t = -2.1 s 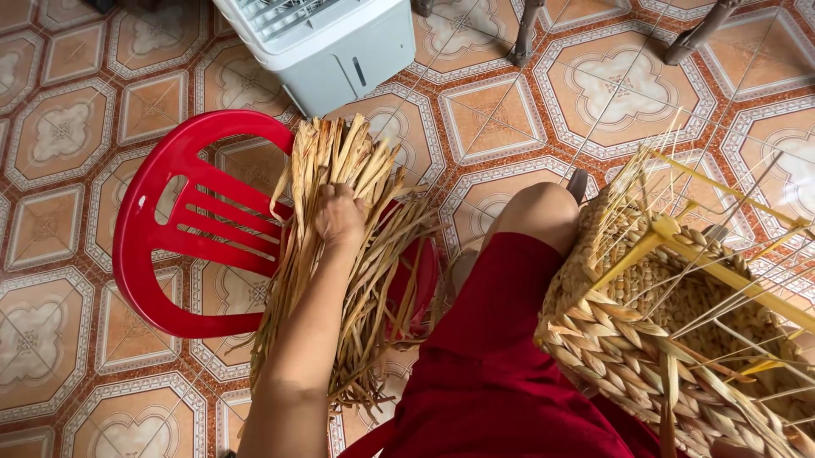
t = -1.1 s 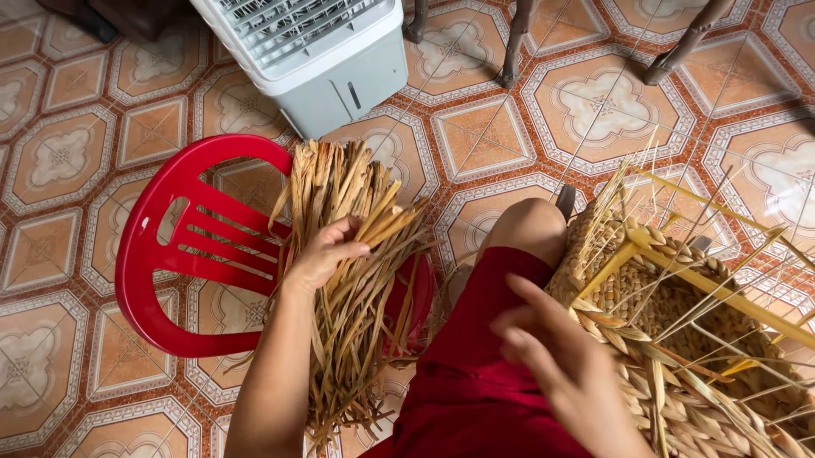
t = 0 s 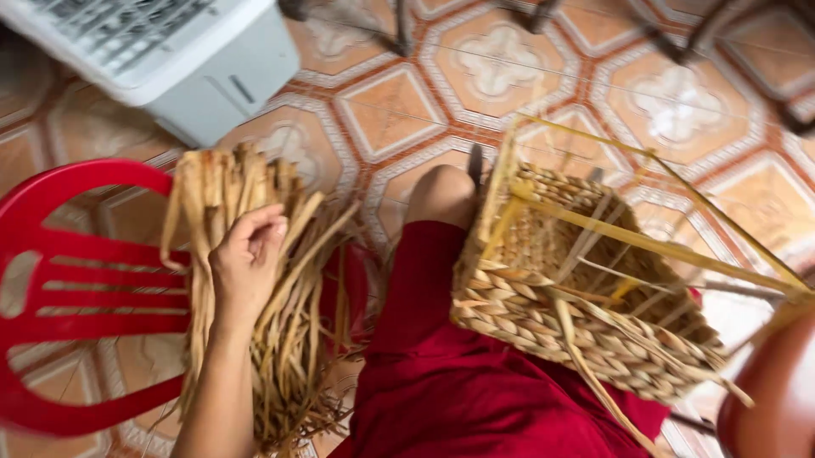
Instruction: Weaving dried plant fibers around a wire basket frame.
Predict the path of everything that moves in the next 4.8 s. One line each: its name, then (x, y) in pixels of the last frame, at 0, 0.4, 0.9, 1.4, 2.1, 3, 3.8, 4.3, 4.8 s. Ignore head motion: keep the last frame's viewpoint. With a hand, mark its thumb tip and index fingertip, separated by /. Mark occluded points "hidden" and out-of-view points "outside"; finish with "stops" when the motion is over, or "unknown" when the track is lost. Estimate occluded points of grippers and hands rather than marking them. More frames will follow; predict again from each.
dried fiber strand: (573, 306) (638, 339) (613, 318) (612, 332) (640, 331) (693, 326) (657, 337) (659, 357) (760, 377)
left hand: (278, 225)/(273, 207) (572, 324)/(577, 302) (565, 321)/(570, 314) (580, 305)/(575, 294) (592, 360)/(580, 347) (592, 357)/(596, 326) (597, 317)/(585, 310) (565, 295)/(578, 287) (600, 336)/(625, 331)

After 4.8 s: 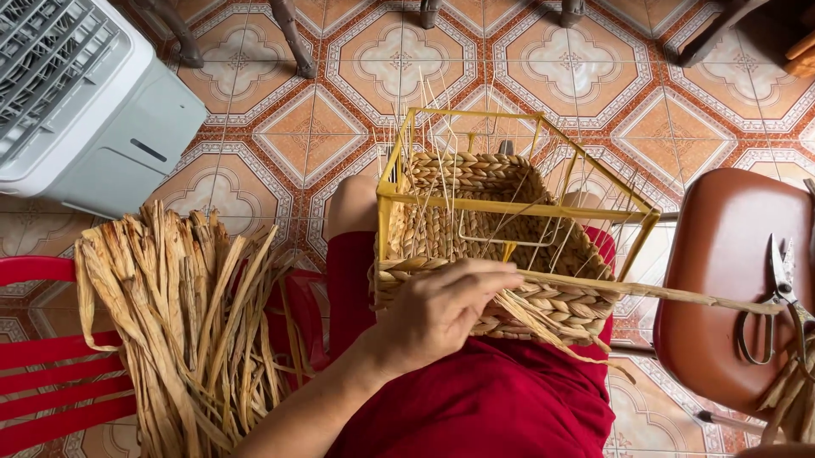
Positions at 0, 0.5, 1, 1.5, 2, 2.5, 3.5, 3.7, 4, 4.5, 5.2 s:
dried fiber strand: (624, 289) (577, 289) (590, 290) (601, 293) (573, 297) (579, 310) (562, 270) (624, 293) (585, 299) (637, 299) (624, 302)
left hand: (492, 291)/(509, 280) (515, 294)/(527, 279) (503, 293)/(511, 288) (526, 282)/(528, 277) (527, 284)/(540, 267) (544, 297)/(541, 294) (544, 286)/(535, 277) (553, 285)/(557, 284) (555, 286)/(554, 283) (558, 302)/(563, 260) (570, 313)/(563, 294)
right hand: (650, 369)/(657, 330) (578, 315)/(579, 297) (536, 279)/(541, 264) (543, 343)/(554, 309) (581, 321)/(595, 306) (589, 329)/(590, 307) (556, 323)/(553, 313) (605, 321)/(624, 284) (608, 318)/(631, 310) (587, 335)/(599, 315) (607, 292)/(607, 281)

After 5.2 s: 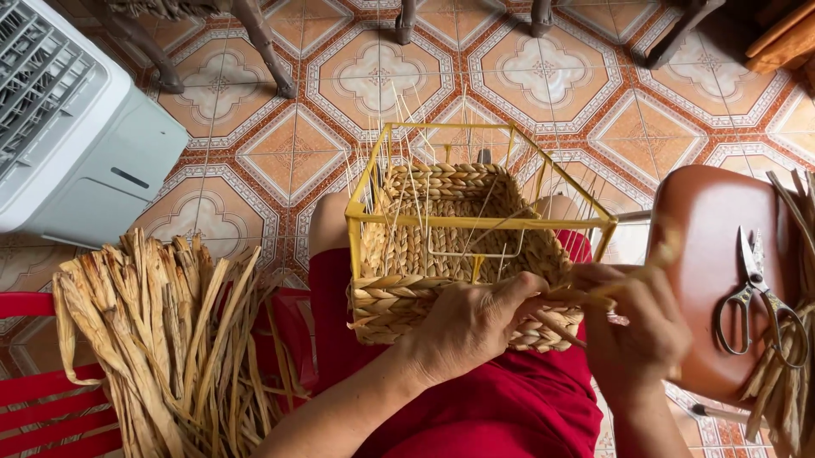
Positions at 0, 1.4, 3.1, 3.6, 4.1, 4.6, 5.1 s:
dried fiber strand: (592, 293) (580, 293) hidden hidden hidden (615, 293) (620, 284)
dried fiber strand: hidden hidden hidden (146, 267) (137, 338) (610, 377) (710, 340)
left hand: (542, 306)/(534, 288) (561, 312)/(569, 247) (211, 291)/(208, 285) (152, 292)/(156, 293) (265, 269)/(262, 279) (584, 383)/(583, 358) (550, 287)/(554, 267)
right hand: (577, 283)/(577, 273) (596, 343)/(590, 326) unknown

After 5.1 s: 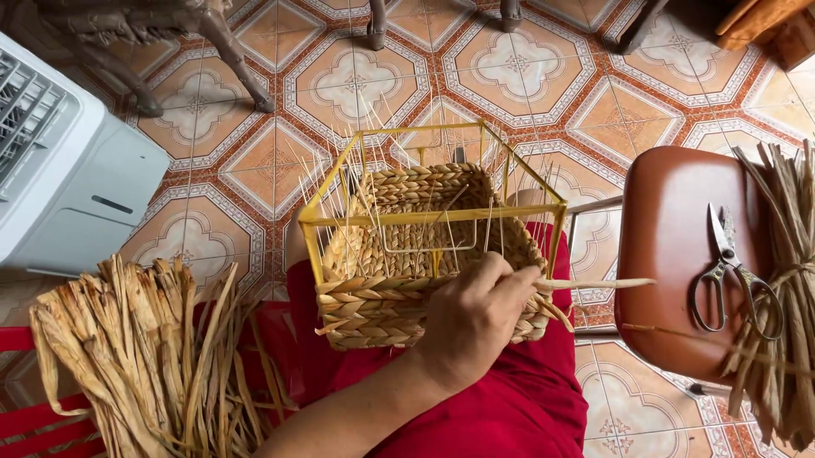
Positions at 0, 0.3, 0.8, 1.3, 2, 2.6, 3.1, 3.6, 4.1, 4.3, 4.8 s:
partly woven wire-frame basket: (430, 242) (426, 242) (425, 243) (430, 245) (427, 250) (431, 246) (432, 245) (432, 254) (386, 220) (400, 197) (442, 224)
dried fiber strand: (688, 337) (712, 351) (703, 326) (685, 310) (714, 353) (717, 393) (662, 372) (725, 334) (623, 223) (480, 117) (476, 241)
left hand: (528, 290)/(530, 269) (518, 306)/(517, 297) (521, 291)/(515, 283) (537, 288)/(532, 261) (541, 294)/(526, 294) (535, 281)/(538, 278) (532, 296)/(555, 272) (548, 298)/(549, 282) (507, 158)/(498, 157) (396, 139)/(381, 128) (287, 246)/(289, 234)
right hand: (678, 336)/(674, 313) (570, 298)/(567, 283) (540, 300)/(553, 282) (566, 318)/(559, 296) (555, 274)/(566, 255) (585, 277)/(563, 263) (670, 279)/(659, 268) (589, 288)/(586, 271) (575, 282)/(575, 260) (567, 248)/(580, 218) (564, 248)/(575, 231)

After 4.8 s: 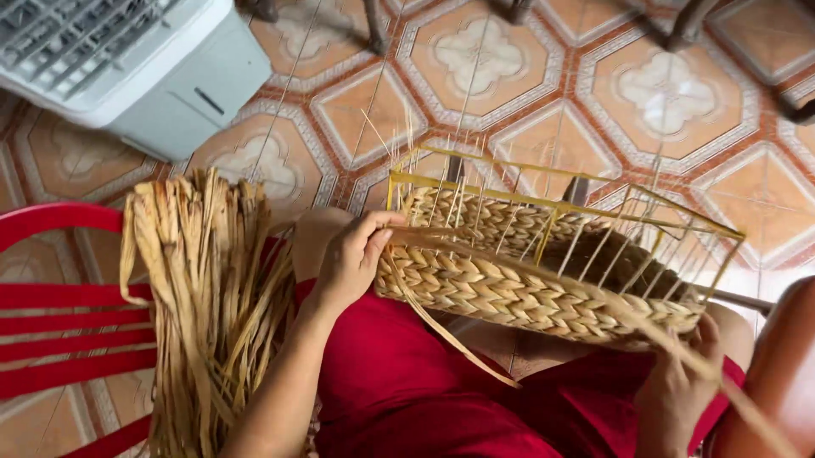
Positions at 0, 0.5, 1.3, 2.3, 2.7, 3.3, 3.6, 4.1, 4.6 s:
partly woven wire-frame basket: (554, 261) (542, 266) (535, 272) (527, 270) (527, 273) (530, 267) (532, 271) (523, 273) (512, 254)
dried fiber strand: (599, 299) (553, 294) (475, 309) (461, 259) (550, 321) (575, 347) (465, 334) (468, 296) (484, 306)
left hand: (389, 229)/(396, 218) (400, 246)/(398, 235) (385, 237)/(389, 231) (396, 211)/(398, 217) (400, 224)/(409, 218) (414, 244)/(419, 230) (430, 241)/(433, 240) (440, 226)/(448, 222) (232, 250)/(208, 256)
right hand: (668, 328)/(686, 314) (669, 344)/(713, 326) (421, 229)/(417, 216) (465, 275)/(465, 249) (432, 273)/(427, 241) (449, 235)/(453, 224) (440, 273)/(436, 264) (461, 263)/(458, 249) (505, 280)/(499, 257)

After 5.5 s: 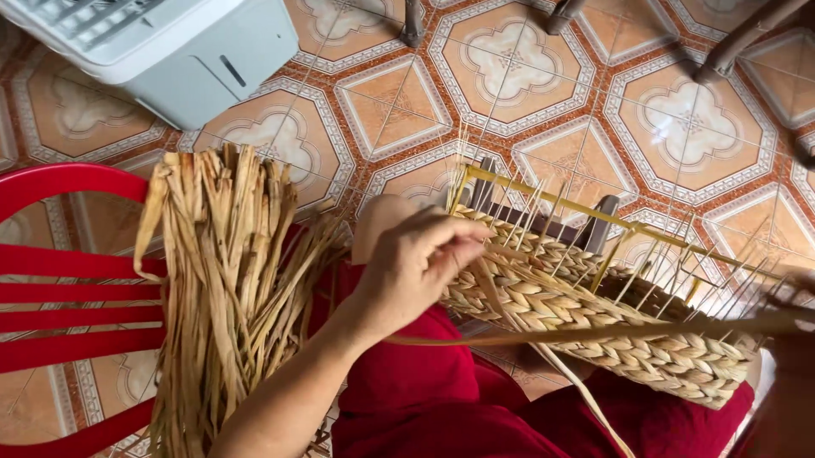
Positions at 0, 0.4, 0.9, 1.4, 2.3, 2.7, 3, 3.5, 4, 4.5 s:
dried fiber strand: (548, 356) (551, 359) (531, 352) (487, 294) hidden hidden hidden hidden hidden hidden
dried fiber strand: (611, 333) (628, 324) (653, 311) (647, 320) (656, 294) (558, 287) (635, 312) (642, 273) (660, 206) (584, 367)
left hand: (484, 260)/(488, 248) (493, 250)/(487, 240) (473, 269)/(469, 265) (486, 234)/(487, 224) (502, 248)/(500, 247) (507, 245)/(508, 249) (503, 242)/(505, 219) (523, 257)/(510, 258) (513, 247)/(516, 237) (540, 263)/(547, 260)
right hand: (677, 290)/(675, 279) (647, 310)/(654, 294) (506, 259)/(511, 235) (498, 317)/(508, 295) (528, 292)/(530, 263) (571, 300)/(581, 292) (509, 312)/(537, 261) (544, 295)/(542, 270) (556, 279)/(546, 274) (555, 293)/(574, 251)

